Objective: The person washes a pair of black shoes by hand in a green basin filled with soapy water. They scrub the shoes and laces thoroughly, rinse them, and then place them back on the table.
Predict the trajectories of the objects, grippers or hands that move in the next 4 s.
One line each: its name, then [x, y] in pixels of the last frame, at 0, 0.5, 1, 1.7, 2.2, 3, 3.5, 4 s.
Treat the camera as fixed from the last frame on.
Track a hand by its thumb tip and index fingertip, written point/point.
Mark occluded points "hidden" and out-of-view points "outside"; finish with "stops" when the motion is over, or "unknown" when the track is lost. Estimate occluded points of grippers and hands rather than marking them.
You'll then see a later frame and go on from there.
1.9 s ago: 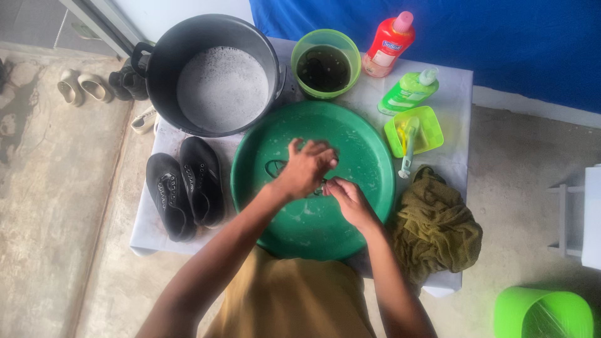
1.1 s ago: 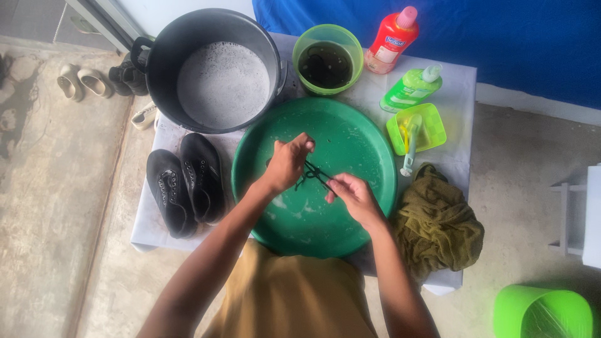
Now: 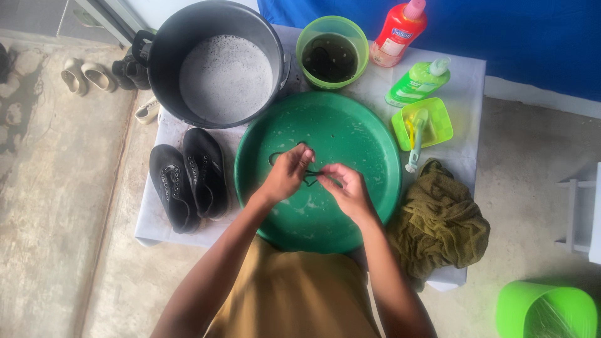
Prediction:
black shoelace: [308, 173] [297, 159] [295, 159] [296, 159] [293, 158] [292, 160] stops
left hand: [310, 154]/[311, 164] [318, 174]/[312, 170] [319, 167]/[318, 171] [317, 176]/[316, 175] [317, 175]/[318, 177] [317, 179]/[317, 179] [315, 177]/[317, 180] [320, 184]/[315, 178]

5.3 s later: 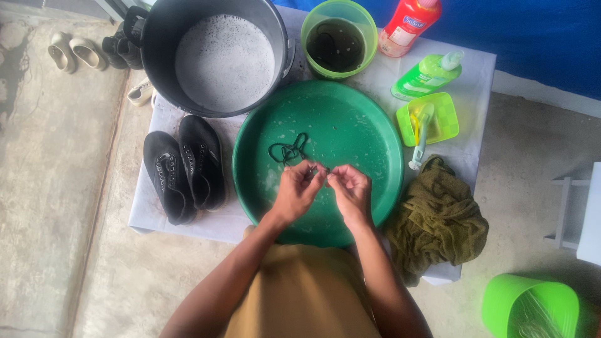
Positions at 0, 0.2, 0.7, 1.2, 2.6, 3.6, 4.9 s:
black shoelace: [298, 156] [298, 155] [301, 159] [307, 167] [293, 161] [299, 161] [303, 167]
left hand: [322, 174]/[322, 177] [322, 175]/[322, 174] [308, 164]/[311, 170] [298, 156]/[301, 145] [281, 164]/[282, 160] [294, 169]/[294, 164] [286, 161]/[289, 167]
right hand: [329, 176]/[329, 176] [329, 174]/[329, 174] [341, 166]/[337, 168] [346, 176]/[346, 174] [324, 172]/[325, 171] [344, 182]/[345, 181] [364, 197]/[365, 196]

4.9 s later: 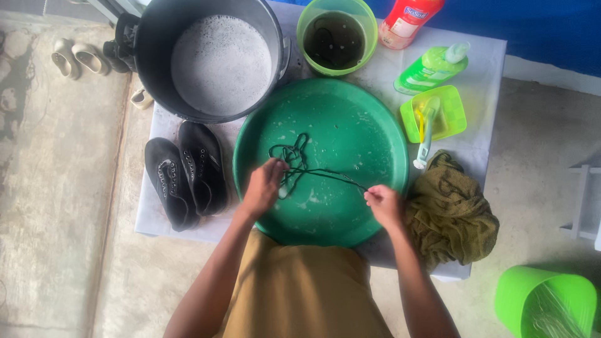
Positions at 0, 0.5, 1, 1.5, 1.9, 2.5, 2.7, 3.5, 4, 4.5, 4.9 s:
black shoelace: [300, 168] [301, 172] [291, 163] [289, 164] [287, 160] [302, 170] [319, 167] [307, 164] [312, 170] [311, 169] [295, 170]
left hand: [280, 164]/[284, 170] [282, 153]/[288, 157] [315, 174]/[318, 176] [322, 184]/[322, 181] [322, 176]/[322, 174] [328, 173]/[328, 183] [321, 167]/[323, 143] [303, 179]/[304, 178] [314, 153]/[308, 175] [313, 145]/[305, 165] [276, 135]/[269, 158]
right hand: [365, 194]/[367, 192] [371, 199]/[367, 182] [334, 181]/[330, 176] [326, 176]/[323, 169] [324, 173]/[318, 163] [387, 135]/[375, 137] [366, 137]/[352, 134] [316, 180]/[314, 184] [315, 168]/[315, 172] [317, 170]/[319, 182] [324, 183]/[327, 195]

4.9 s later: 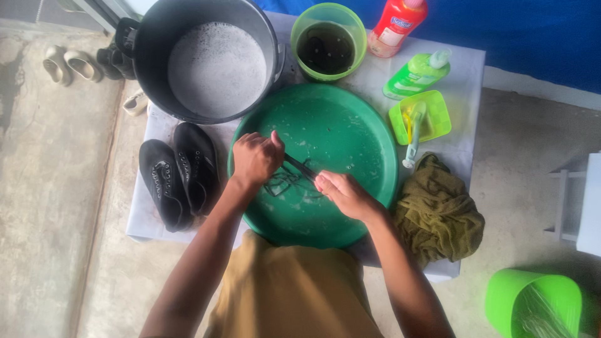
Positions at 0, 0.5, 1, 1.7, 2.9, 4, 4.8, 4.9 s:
black shoelace: [295, 169] [304, 162] [293, 158] [294, 174] [285, 159] [328, 168] [329, 149] [337, 143]
left hand: [277, 135]/[270, 157] [274, 100]/[285, 120] [263, 88]/[265, 102] [324, 139]/[314, 145] [232, 95]/[234, 111] [326, 149]/[315, 155] [337, 196]/[332, 175] [333, 194]/[327, 150]
right hand: [322, 182]/[325, 195] [310, 153]/[311, 168] [313, 163]/[317, 177] [314, 154]/[317, 165] [335, 188]/[339, 202] [341, 166]/[343, 183] [345, 159]/[338, 167] [342, 160]/[343, 169]

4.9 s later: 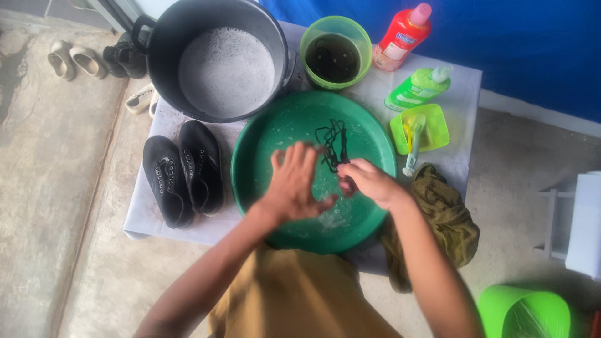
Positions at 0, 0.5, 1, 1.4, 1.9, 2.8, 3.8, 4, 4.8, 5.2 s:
black shoelace: [334, 148] [330, 151] [320, 157] [316, 168] [330, 165] [333, 173] [329, 159] [339, 151] [337, 154] [336, 163]
left hand: [329, 196]/[325, 154] [321, 148]/[321, 160] [303, 135]/[308, 148] [296, 163]/[298, 160] [322, 175]/[323, 173] [326, 172]/[336, 157] [321, 165]/[320, 159] [317, 162]/[317, 152] [327, 176]/[321, 177] [317, 181]/[331, 154]
right hand: [338, 165]/[338, 174] [353, 156]/[349, 173] [314, 178]/[318, 174] [327, 180]/[330, 178] [327, 165]/[323, 170] [323, 194]/[327, 181] [324, 168]/[328, 164] [334, 169]/[346, 164] [320, 157]/[320, 159] [326, 173]/[329, 170]

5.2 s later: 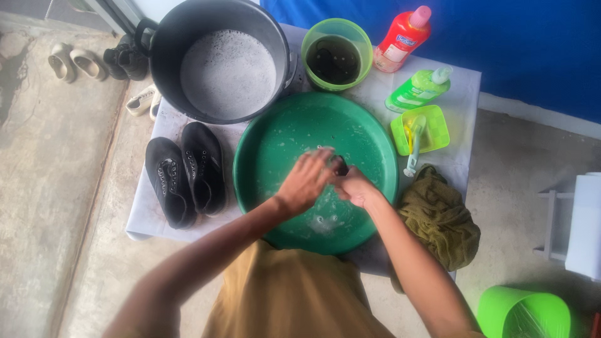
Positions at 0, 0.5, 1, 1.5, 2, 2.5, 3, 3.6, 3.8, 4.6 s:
black shoelace: [340, 167] [332, 162] hidden hidden hidden [333, 164] [326, 170] [327, 172] [338, 186] [235, 213]
left hand: [321, 185]/[336, 157] [324, 160]/[318, 159] [328, 151]/[328, 152] [331, 169]/[334, 168] [353, 196]/[353, 187] [323, 163]/[327, 168] [323, 168]/[322, 166] [326, 178]/[326, 168] [338, 208]/[333, 180] [226, 211]/[229, 208]
right hand: [329, 176]/[333, 173] [315, 181]/[320, 175] [328, 154]/[333, 153] [336, 151]/[336, 153] [339, 158]/[350, 167] [327, 172]/[325, 161] [336, 172]/[331, 163] [343, 172]/[337, 165] [344, 178]/[338, 171] [229, 212]/[230, 203]

